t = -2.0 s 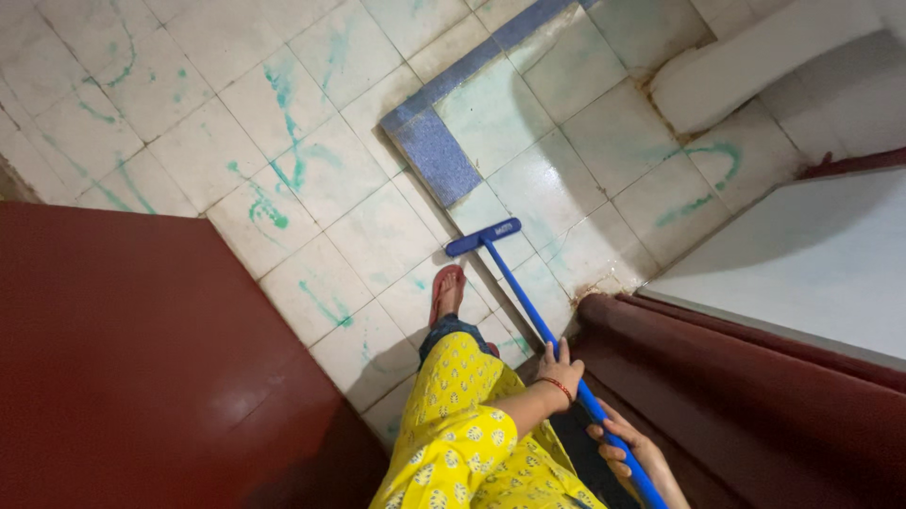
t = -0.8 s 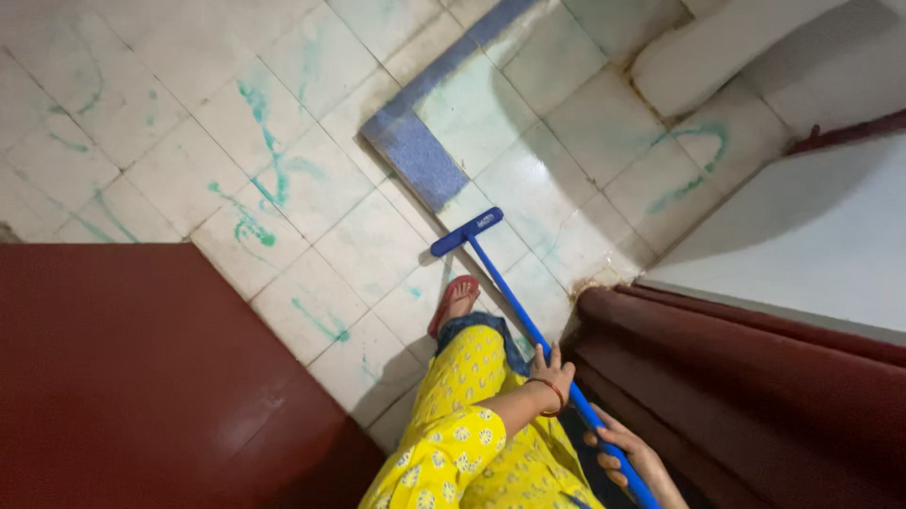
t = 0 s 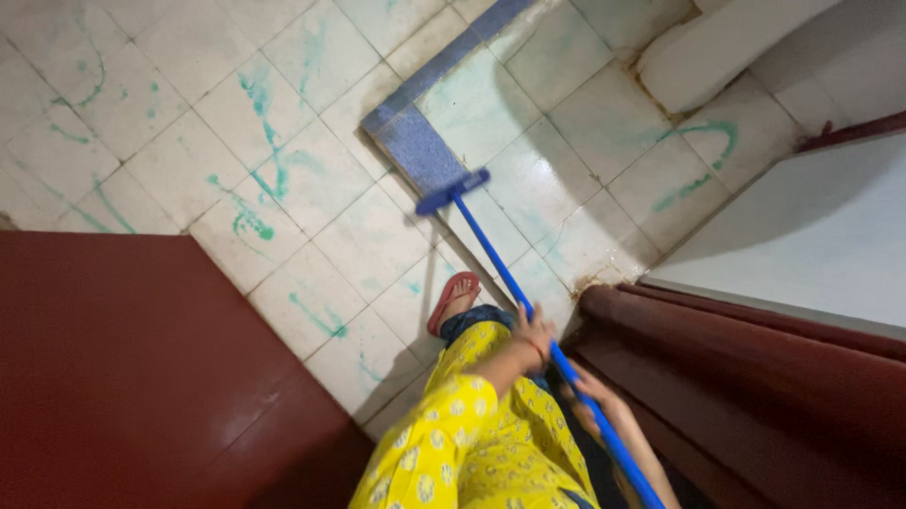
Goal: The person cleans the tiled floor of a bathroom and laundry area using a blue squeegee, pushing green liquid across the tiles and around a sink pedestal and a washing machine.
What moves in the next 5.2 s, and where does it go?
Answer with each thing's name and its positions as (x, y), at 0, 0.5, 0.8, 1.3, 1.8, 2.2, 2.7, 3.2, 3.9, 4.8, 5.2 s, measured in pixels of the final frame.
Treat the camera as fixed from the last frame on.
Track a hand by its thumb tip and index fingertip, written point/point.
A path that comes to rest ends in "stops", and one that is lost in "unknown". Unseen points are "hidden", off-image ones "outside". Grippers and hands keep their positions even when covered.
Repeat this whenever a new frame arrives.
blue long-handled floor squeegee: (542, 336) (553, 332) (541, 367) (534, 384) (552, 395) (521, 417) (504, 435) (502, 400) (533, 350) (639, 277) (664, 265)
left hand: (545, 356)/(552, 325) (552, 341)/(556, 312) (553, 424)/(558, 387) (521, 445)/(564, 419) (528, 396)/(565, 377) (525, 375)/(543, 363) (522, 379)/(548, 369) (510, 356)/(532, 345) (535, 344)/(594, 335) (661, 273)/(715, 270) (687, 250)/(755, 225)
right hand: (580, 384)/(568, 362) (581, 377)/(571, 354) (576, 442)/(567, 416) (560, 447)/(551, 428) (563, 410)/(554, 391) (521, 412)/(526, 383) (508, 438)/(515, 402) (497, 380)/(513, 345) (557, 322)/(550, 312) (641, 215)/(649, 208) (694, 205)/(694, 192)

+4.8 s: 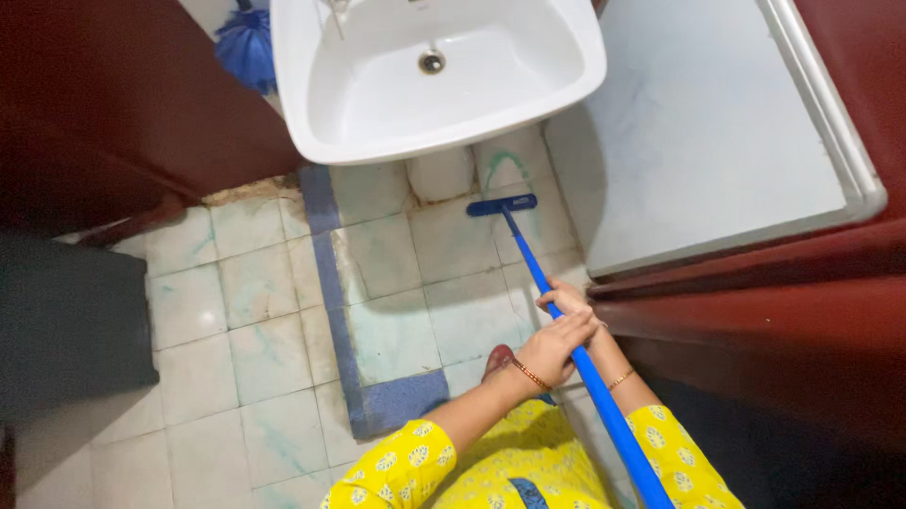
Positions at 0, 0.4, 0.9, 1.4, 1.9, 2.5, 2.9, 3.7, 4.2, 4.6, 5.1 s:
blue long-handled floor squeegee: (578, 351) (577, 328) (584, 325) (586, 316) (585, 328) (593, 316) (575, 304) (558, 297) (575, 306) (577, 297) (560, 308)
left hand: (577, 355)/(595, 321) (571, 317)/(577, 266) (594, 347)/(602, 304) (594, 336)/(618, 306) (598, 341)/(585, 295) (599, 336)/(606, 293) (610, 361)/(599, 325) (575, 317)/(575, 303) (591, 319)/(590, 309) (587, 288)/(573, 281) (575, 305)/(556, 290)
right hand: (533, 301)/(532, 286) (545, 267)/(537, 257) (547, 276)/(548, 272) (550, 263)/(548, 255) (545, 296)/(550, 267) (556, 270)/(554, 258) (547, 274)/(549, 249) (527, 250)/(530, 219) (550, 258)/(540, 241) (573, 342)/(564, 298) (539, 329)/(546, 338)

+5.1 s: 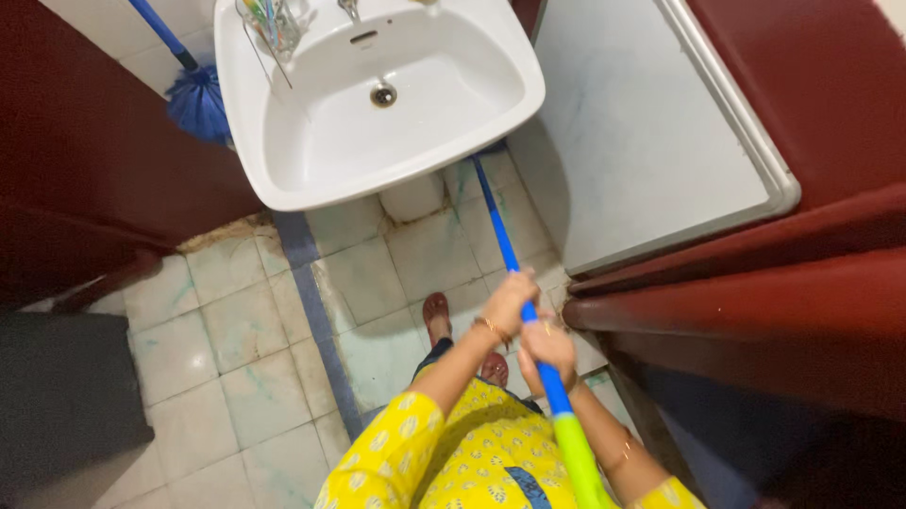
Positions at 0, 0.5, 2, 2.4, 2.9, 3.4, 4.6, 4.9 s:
blue long-handled floor squeegee: (535, 325) (573, 324) (546, 326) (564, 324) (532, 326) (545, 331) (575, 330) (581, 339)
left hand: (551, 318)/(531, 307) (577, 290)/(557, 290) (557, 306)/(538, 307) (572, 295)/(555, 290) (537, 299)/(525, 292) (551, 291)/(531, 287) (581, 294)/(558, 293) (599, 314)/(571, 313)
right hand: (515, 350)/(522, 357) (564, 319)/(566, 333) (526, 354)/(547, 359) (557, 329)/(566, 343) (500, 336)/(525, 336) (521, 319)/(530, 327) (558, 335)/(570, 340) (590, 365)/(592, 378)

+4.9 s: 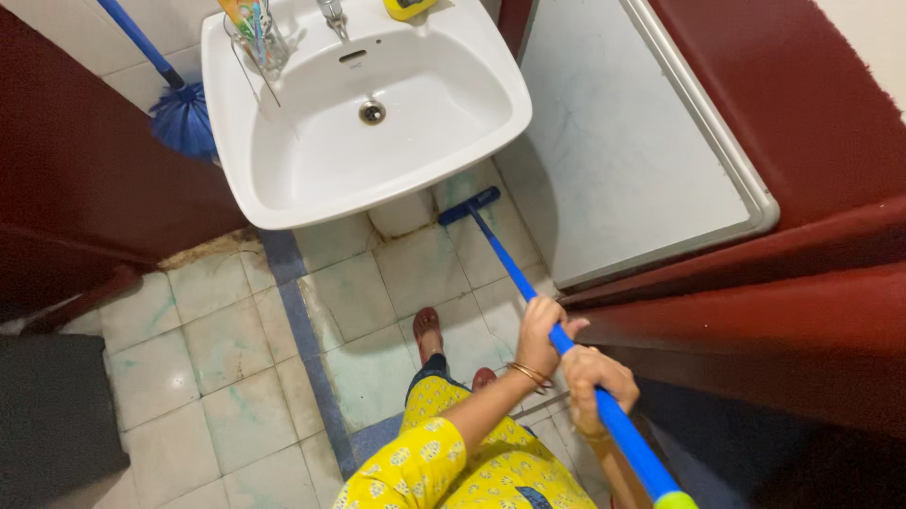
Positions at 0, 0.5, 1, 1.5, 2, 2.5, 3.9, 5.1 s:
blue long-handled floor squeegee: (569, 351) (591, 354) (555, 343) (538, 328) (558, 325) (573, 323) (579, 296) (578, 354)
left hand: (586, 323)/(558, 324) (582, 307)/(559, 302) (552, 307)/(532, 299) (521, 287)/(521, 275) (527, 286)/(532, 279) (551, 288)/(550, 280) (570, 287)/(560, 276) (567, 332)/(562, 325)
right hand: (577, 377)/(580, 389) (576, 354)/(588, 366) (537, 344)/(544, 353) (531, 319)/(528, 320) (556, 306)/(549, 316) (578, 302)/(572, 316) (615, 315)/(609, 328) (613, 392)/(601, 396)

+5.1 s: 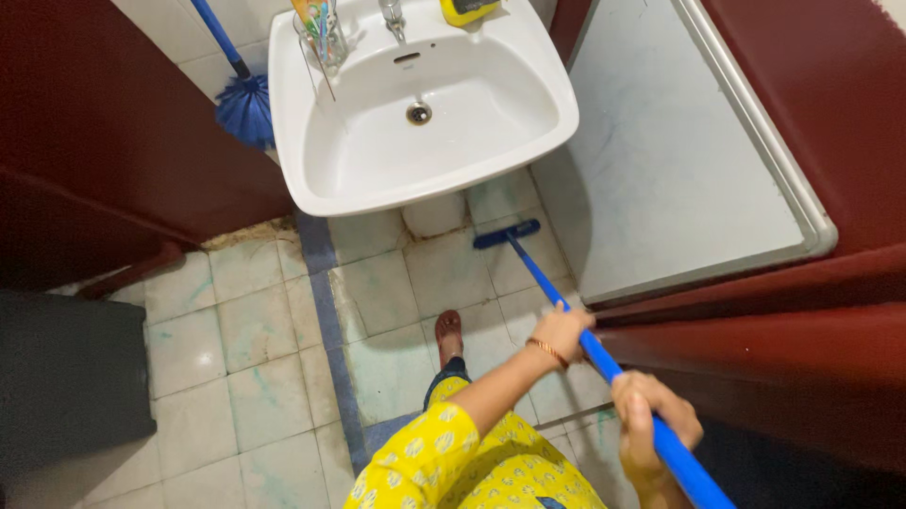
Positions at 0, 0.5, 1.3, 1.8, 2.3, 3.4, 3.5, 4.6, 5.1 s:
blue long-handled floor squeegee: (600, 359) (593, 371) (599, 381) (624, 407) (629, 392) (662, 398) (651, 412) (619, 367) (620, 382)
left hand: (589, 338)/(585, 330) (591, 353)/(582, 345) (588, 392)/(593, 384) (613, 408)/(619, 399) (615, 385)/(625, 378) (599, 339)/(603, 334) (603, 370)/(608, 358) (589, 331)/(590, 331) (598, 362)/(590, 351)
right hand: (638, 396)/(625, 400) (627, 430)/(623, 439) (694, 479)/(681, 497) outside (753, 484)/(730, 497) (700, 398)/(687, 419) (708, 433)/(694, 451) (660, 398)/(652, 415) (690, 440)/(674, 458)

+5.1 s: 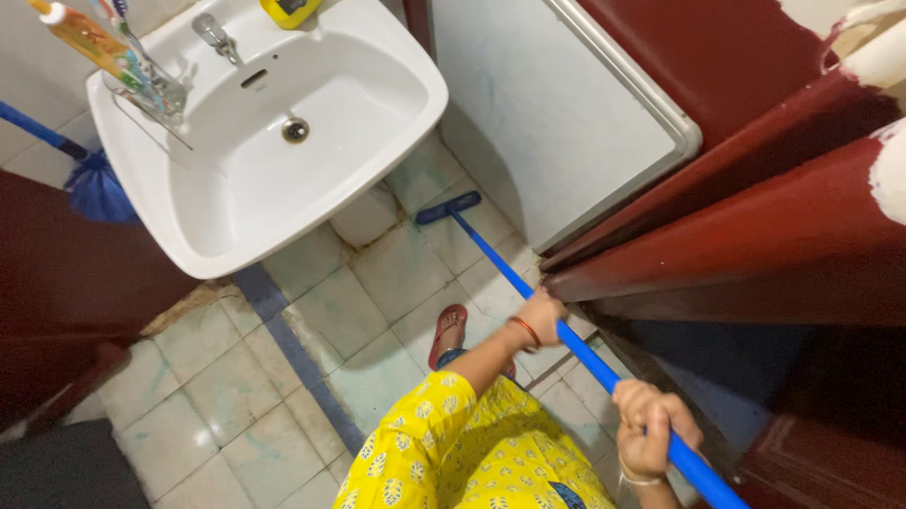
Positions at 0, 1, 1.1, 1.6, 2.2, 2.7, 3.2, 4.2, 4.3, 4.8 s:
blue long-handled floor squeegee: (587, 356) (514, 382) (535, 373) (528, 337) (502, 339) (492, 348) (526, 329) (570, 329) (564, 331) (582, 337)
left hand: (566, 336)/(556, 327) (505, 356)/(494, 358) (519, 351)/(512, 347) (520, 319)/(513, 315) (480, 314)/(478, 311) (452, 324)/(448, 322) (515, 331)/(512, 328) (514, 296)/(509, 295) (515, 299)/(510, 299) (527, 299)/(518, 297)
right hand: (658, 406)/(648, 426) (573, 456)/(575, 465) (613, 441)/(610, 446) (589, 409)/(574, 388) (551, 376)/(534, 388) (528, 353)/(518, 374) (597, 374)/(592, 396) (632, 335)/(618, 351) (631, 344)/(619, 360) (656, 348)/(641, 366)

